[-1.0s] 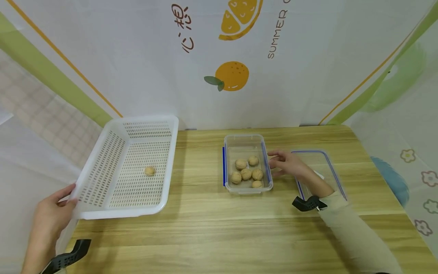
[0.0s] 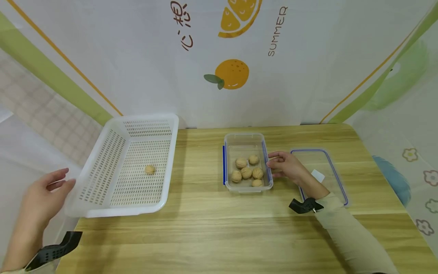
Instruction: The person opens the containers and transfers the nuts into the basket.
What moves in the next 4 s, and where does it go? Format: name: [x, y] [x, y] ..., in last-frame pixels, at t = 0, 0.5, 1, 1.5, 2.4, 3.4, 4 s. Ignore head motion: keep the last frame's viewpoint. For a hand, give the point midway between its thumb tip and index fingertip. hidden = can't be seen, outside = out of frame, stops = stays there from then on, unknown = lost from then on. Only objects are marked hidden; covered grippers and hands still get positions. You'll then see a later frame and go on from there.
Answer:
left hand: [65, 175] [104, 147] [155, 140] [192, 139] [243, 142] [255, 149] [253, 157]

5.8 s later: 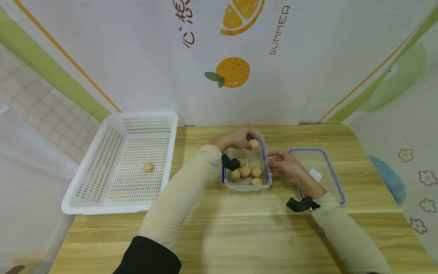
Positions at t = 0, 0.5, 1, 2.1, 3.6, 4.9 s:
tan walnut: [253, 144] [246, 126] [220, 115] [163, 116] [164, 135] [166, 137]
left hand: [253, 144] [245, 127] [220, 115] [162, 115] [161, 135] [163, 136]

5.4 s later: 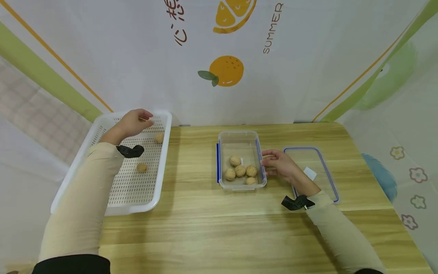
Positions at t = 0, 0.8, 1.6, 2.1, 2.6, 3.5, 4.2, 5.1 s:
tan walnut: [235, 161] [235, 161] [235, 161] [235, 161] [235, 161] [236, 161] [237, 161] [242, 147]
left hand: [149, 120] [158, 119] [208, 129] [231, 141] [240, 149] [238, 159] [236, 160] [242, 147]

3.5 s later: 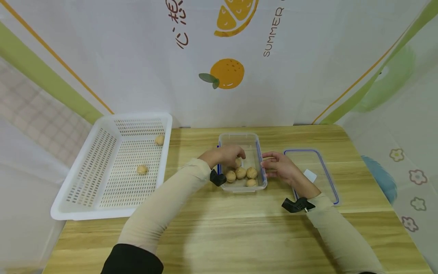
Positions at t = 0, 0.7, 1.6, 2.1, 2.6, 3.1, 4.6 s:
tan walnut: [237, 163] [238, 162] [243, 149] [233, 130] [207, 119] [176, 112] [141, 136]
left hand: [238, 161] [236, 162] [243, 149] [232, 131] [206, 119] [175, 112] [139, 135]

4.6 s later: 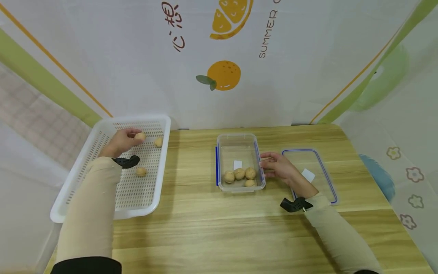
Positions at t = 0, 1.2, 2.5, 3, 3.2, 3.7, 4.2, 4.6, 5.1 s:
tan walnut: [140, 138] [149, 142] stops
left hand: [138, 137] [146, 142] [141, 118] [170, 116] [184, 120] [211, 129] [229, 139] [241, 146] [247, 157]

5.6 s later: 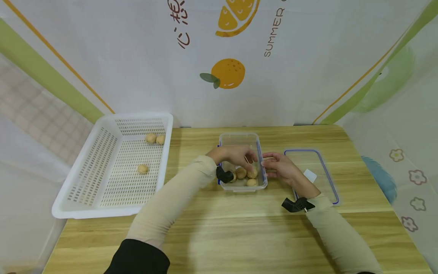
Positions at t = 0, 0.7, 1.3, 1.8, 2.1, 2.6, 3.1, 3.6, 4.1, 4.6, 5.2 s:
tan walnut: [252, 173] [253, 173] [253, 172] [252, 168] [252, 160] [248, 149] [230, 133] [202, 123] [175, 119] [154, 118] [139, 123]
left hand: [252, 166] [252, 172] [252, 173] [251, 167] [251, 161] [247, 148] [228, 133] [199, 122] [171, 118] [151, 117] [135, 121]

